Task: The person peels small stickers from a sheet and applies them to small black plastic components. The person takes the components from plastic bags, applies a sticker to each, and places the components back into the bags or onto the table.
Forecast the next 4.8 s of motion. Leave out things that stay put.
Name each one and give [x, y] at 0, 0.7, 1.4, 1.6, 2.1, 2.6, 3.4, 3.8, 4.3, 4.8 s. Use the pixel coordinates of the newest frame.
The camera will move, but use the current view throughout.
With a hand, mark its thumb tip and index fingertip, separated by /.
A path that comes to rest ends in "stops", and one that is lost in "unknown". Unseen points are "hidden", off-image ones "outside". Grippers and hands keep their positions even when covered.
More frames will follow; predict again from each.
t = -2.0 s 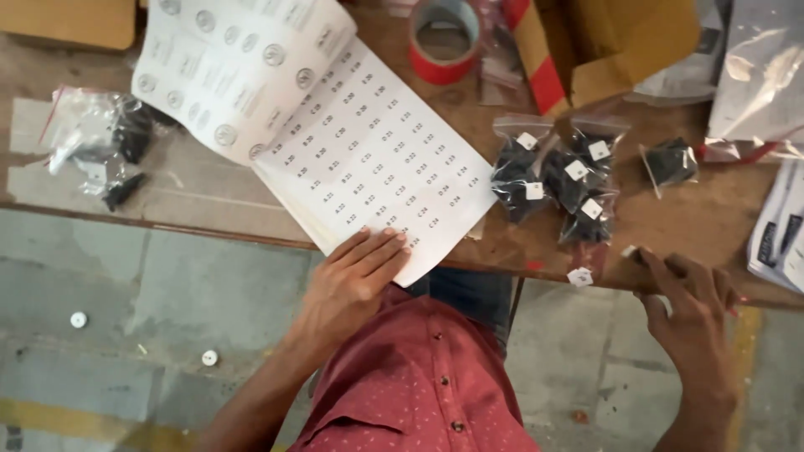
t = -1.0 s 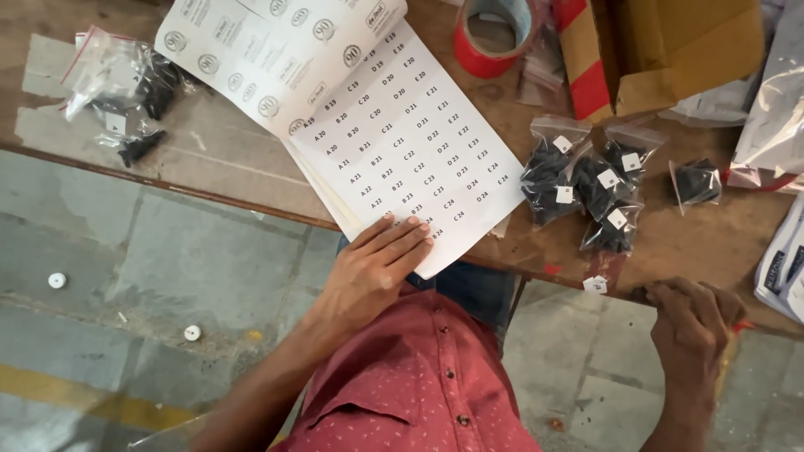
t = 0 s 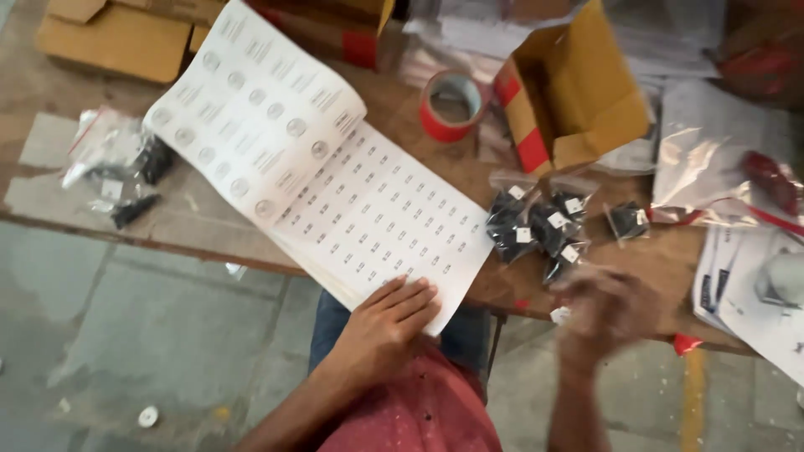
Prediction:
white printed sticker sheets: [320, 176] [391, 159] [386, 151] [381, 145] stops
metal cutter blade: [550, 281] [437, 217] [387, 169] [363, 156] [349, 159] [347, 159] [345, 156] [349, 157] stops
left hand: [426, 334]/[436, 302] [311, 168]/[302, 144] [328, 188]/[317, 172] [326, 182]/[309, 164] [314, 176]/[307, 162] [314, 176]/[309, 161] [315, 176]/[309, 158] [317, 176]/[308, 158] [318, 178]/[312, 160] [320, 179]/[314, 162]
right hand: [611, 287]/[597, 279] [446, 222]/[432, 216] [387, 174]/[392, 172] [365, 163]/[366, 148] [361, 167]/[340, 148] [365, 169]/[336, 150] [354, 164]/[336, 147] [358, 164]/[340, 149] [362, 163]/[345, 150] [360, 166]/[346, 155]

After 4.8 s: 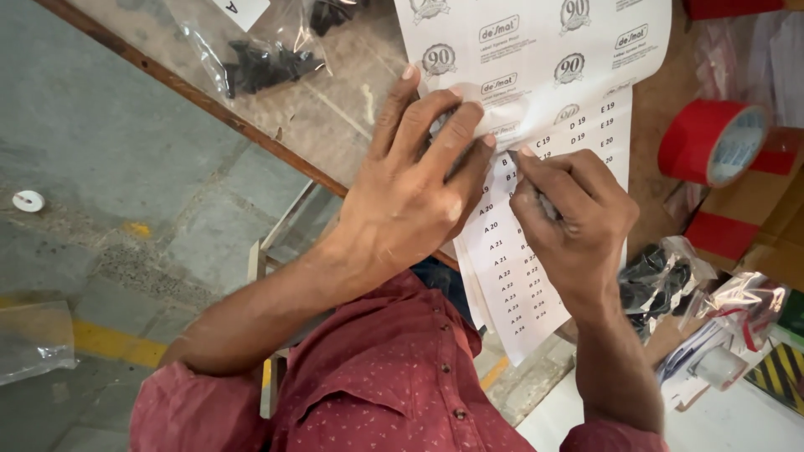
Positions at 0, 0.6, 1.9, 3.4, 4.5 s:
white printed sticker sheets: [534, 133] [535, 136] [535, 133] [548, 138] [555, 149]
metal cutter blade: [514, 158] [516, 169] [526, 172] [532, 169] [534, 192]
left hand: [468, 170]/[477, 139] [470, 167]/[476, 142] [471, 164]/[476, 139] [475, 168]/[488, 141] [501, 190]/[504, 180]
right hand: [524, 178]/[523, 155] [524, 189]/[522, 162] [528, 185]/[536, 167] [537, 178]/[538, 160] [531, 191]/[530, 172]

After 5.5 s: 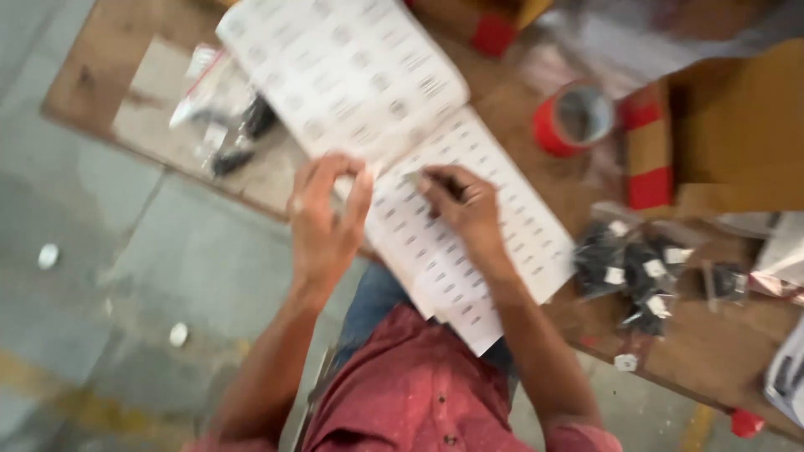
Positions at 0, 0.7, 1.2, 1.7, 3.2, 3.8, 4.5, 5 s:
metal cutter blade: [416, 181] [666, 329] [730, 345] [716, 329] stops
small white sticker: hidden [502, 208] [572, 289] [618, 336] [691, 269] [671, 265] [677, 271] [681, 275]
small bag of black parts: [725, 282] [725, 282] [725, 282] [725, 282] [681, 257] [667, 261] [672, 259] [676, 274]
bunch of labelled bags of black parts: [632, 266] [632, 266] [632, 266] [632, 266] [632, 266] [632, 266] [632, 266] [620, 241]
left hand: [364, 177]/[356, 168] [503, 222]/[495, 219] [567, 289]/[561, 286] [619, 332]/[613, 333] [573, 305]/[561, 317] [566, 309]/[551, 320] [561, 310]/[548, 322] [574, 273]/[614, 207]
right hand: [423, 184]/[422, 176] [666, 339]/[673, 337] [720, 351]/[728, 353] [613, 345]/[627, 323] [700, 273]/[701, 263] [674, 269]/[687, 266] [680, 263]/[686, 260] [653, 282]/[683, 248]

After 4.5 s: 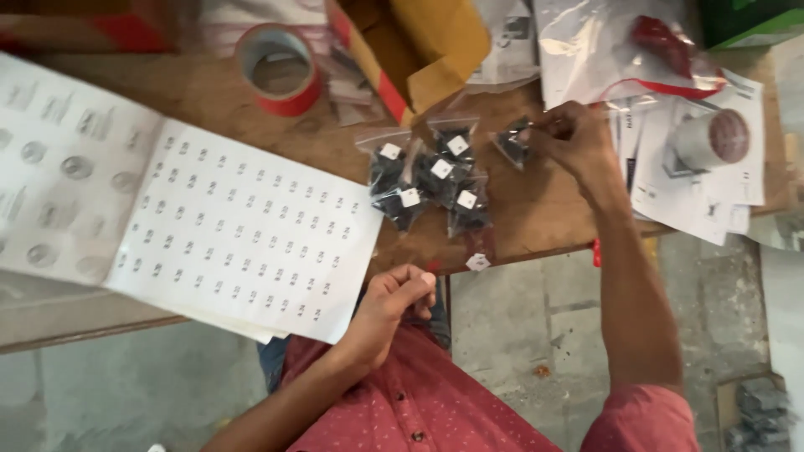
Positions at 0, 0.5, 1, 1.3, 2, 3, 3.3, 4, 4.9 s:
small bag of black parts: [515, 142] [523, 156] [491, 165] [512, 160] [545, 136] hidden hidden hidden hidden
bunch of labelled bags of black parts: [430, 176] [433, 176] [444, 181] [480, 162] [498, 133] [493, 127] stops
open cardboard box with red tape: [408, 50] [408, 50] [408, 50] [408, 50] [408, 50] outside outside [117, 40] outside
left hand: [426, 277]/[423, 296] [424, 227]/[401, 150] [445, 229]/[423, 150] [468, 212]/[477, 150] [464, 210]/[498, 149] [338, 270]/[332, 243] [325, 279]/[319, 254] [97, 311]/[39, 299] [64, 284]/[28, 278]
right hand: [523, 140]/[534, 129] [512, 176]/[516, 124] [443, 239]/[476, 150] [467, 202]/[482, 152] [500, 154]/[538, 120] [509, 46]/[543, 9] [481, 33]/outside [266, 161]/[251, 112] [118, 100]/[75, 57]

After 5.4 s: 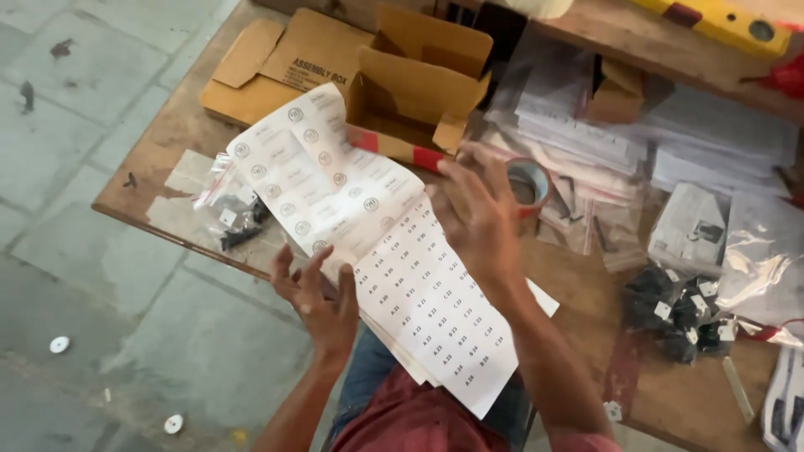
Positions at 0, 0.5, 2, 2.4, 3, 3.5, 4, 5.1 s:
small metal hex key: hidden [546, 172] [511, 96] [509, 100] [513, 114] [582, 150] hidden [617, 410]
left hand: [347, 265]/[330, 251] [403, 288]/[407, 273] unknown
right hand: [430, 190]/[445, 160] [520, 163]/[542, 137] [503, 102]/[504, 65] [498, 110]/[499, 76] [509, 118]/[507, 82] [569, 150]/[580, 105] [543, 232]/[541, 211] [592, 382]/[592, 361]

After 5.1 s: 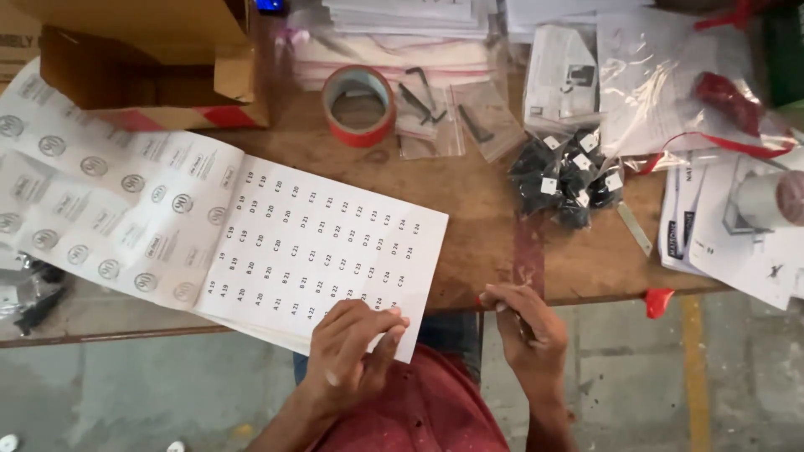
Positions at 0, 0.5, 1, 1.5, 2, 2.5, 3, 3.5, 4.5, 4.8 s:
white printed sticker sheets: [220, 231] [220, 231] [220, 231] [220, 231] [220, 231] [243, 239] [244, 248] [235, 255] [261, 244] [287, 278]
small metal hex key: [524, 326] [509, 333] [501, 336] [494, 336] [485, 338] hidden hidden hidden hidden hidden
right hand: [500, 305]/[494, 287] [478, 306]/[470, 292] [472, 311]/[464, 297] [463, 310]/[456, 297] [456, 314]/[446, 300] [453, 310]/[443, 298] [454, 310]/[445, 296] [450, 305]/[446, 296] [414, 326]/[409, 308] [420, 321]/[416, 305]

